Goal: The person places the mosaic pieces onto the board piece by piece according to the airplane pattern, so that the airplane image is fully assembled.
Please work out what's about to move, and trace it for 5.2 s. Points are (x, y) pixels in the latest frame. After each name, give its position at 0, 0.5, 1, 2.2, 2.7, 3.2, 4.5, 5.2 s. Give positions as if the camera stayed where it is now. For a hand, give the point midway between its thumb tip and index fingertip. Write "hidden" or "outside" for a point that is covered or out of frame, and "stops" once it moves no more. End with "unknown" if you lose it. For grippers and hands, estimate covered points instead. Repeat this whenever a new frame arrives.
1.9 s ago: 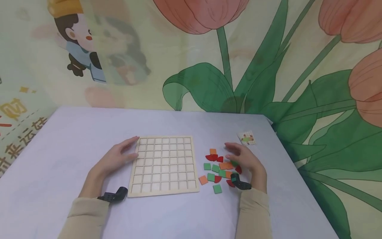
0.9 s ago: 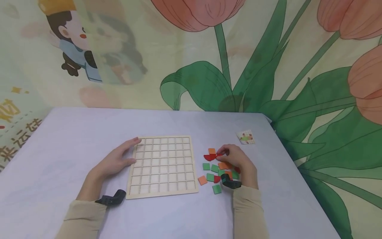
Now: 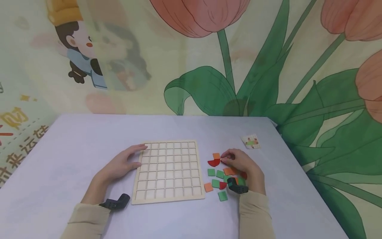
red quarter-circle tile: (224, 158) (226, 160) (227, 155) (213, 149) (205, 150) (195, 155) (192, 158) (193, 158)
right hand: (220, 161) (222, 162) (224, 156) (211, 149) (202, 149) (194, 153) (190, 158) (191, 158)

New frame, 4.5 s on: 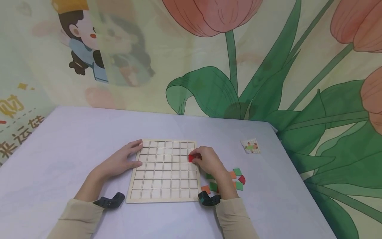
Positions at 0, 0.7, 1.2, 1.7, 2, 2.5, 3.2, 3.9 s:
right hand: (190, 159) (190, 159) (191, 159) (191, 160) (191, 160) (191, 160) (205, 154) (216, 159)

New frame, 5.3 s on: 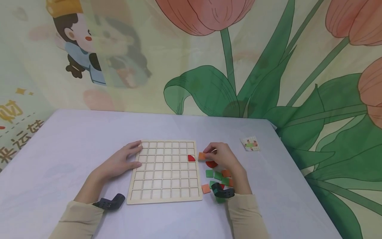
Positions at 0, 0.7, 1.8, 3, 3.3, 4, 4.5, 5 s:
orange square tile: (202, 156) (193, 163) stops
right hand: (203, 156) (194, 162) (192, 164) stops

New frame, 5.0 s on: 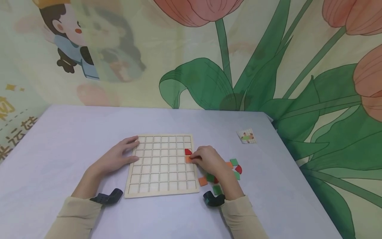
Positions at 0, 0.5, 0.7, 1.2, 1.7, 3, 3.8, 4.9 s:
red quarter-circle tile: hidden (212, 157) (212, 157) (212, 157) (212, 157) (213, 157) (205, 155) (190, 166)
right hand: (190, 160) (212, 152) (224, 152) (224, 152) (209, 158) (210, 160) (202, 156) (189, 166)

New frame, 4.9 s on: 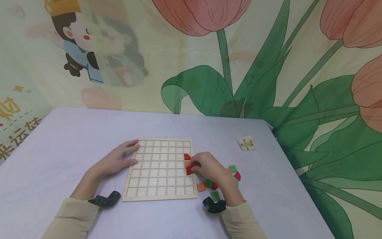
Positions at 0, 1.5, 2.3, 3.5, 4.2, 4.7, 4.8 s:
right hand: (188, 170) (186, 173) (187, 172) (204, 166) (209, 170) (219, 171) (219, 172)

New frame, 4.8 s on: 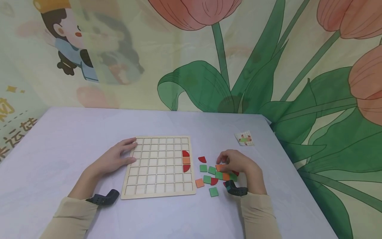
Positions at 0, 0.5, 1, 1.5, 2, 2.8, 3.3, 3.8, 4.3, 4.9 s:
orange square tile: (220, 167) (218, 163) (214, 158) (211, 156) (206, 155) (194, 159) (187, 161) (181, 166) (179, 168) (178, 169)
right hand: (217, 168) (216, 164) (212, 159) (209, 157) (204, 155) (192, 157) (185, 161) (181, 166) (179, 168) (178, 169)

